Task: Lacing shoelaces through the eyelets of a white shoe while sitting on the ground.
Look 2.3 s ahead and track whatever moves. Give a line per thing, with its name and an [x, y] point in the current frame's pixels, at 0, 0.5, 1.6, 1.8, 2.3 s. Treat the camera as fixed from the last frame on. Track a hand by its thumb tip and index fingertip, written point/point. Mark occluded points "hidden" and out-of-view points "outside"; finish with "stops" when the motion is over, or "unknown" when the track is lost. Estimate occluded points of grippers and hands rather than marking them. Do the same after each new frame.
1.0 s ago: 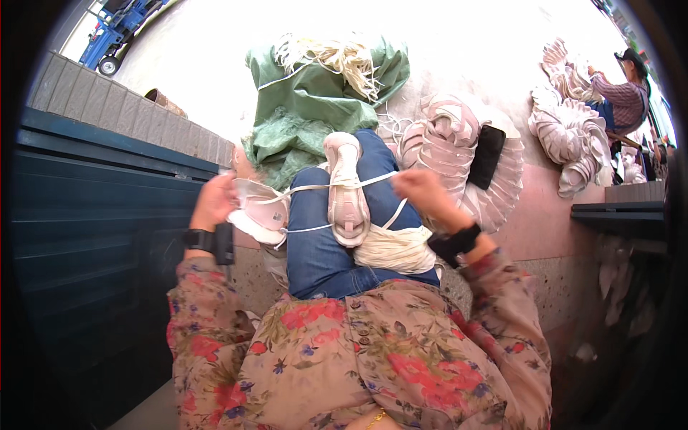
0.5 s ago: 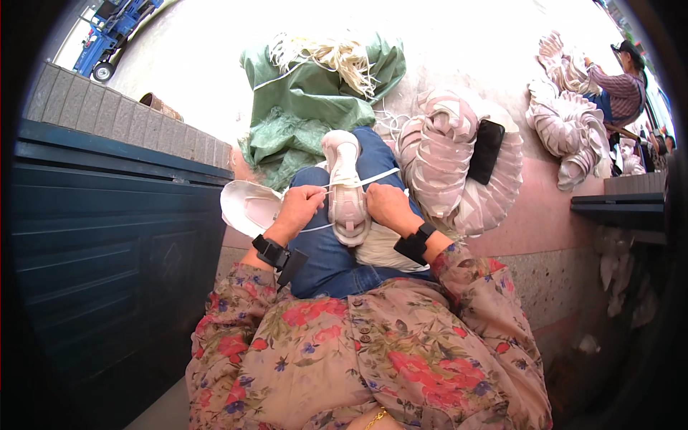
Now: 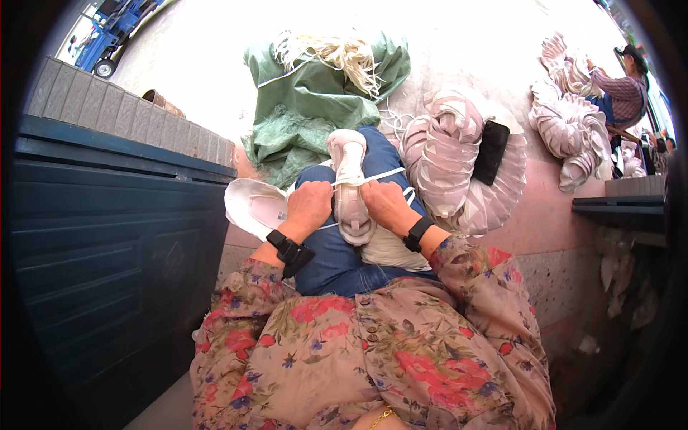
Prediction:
white shoelace: [353, 182] [360, 182] [372, 179] [366, 178] [419, 183]
left hand: [328, 191]/[324, 195] [340, 193]/[339, 192] [360, 189]/[361, 183] [361, 178]/[356, 171] [379, 172]/[377, 156]
right hand: [370, 197]/[369, 193] [373, 198]/[372, 194] [372, 195]/[373, 193] [369, 199]/[368, 195] [520, 133]/[511, 132]

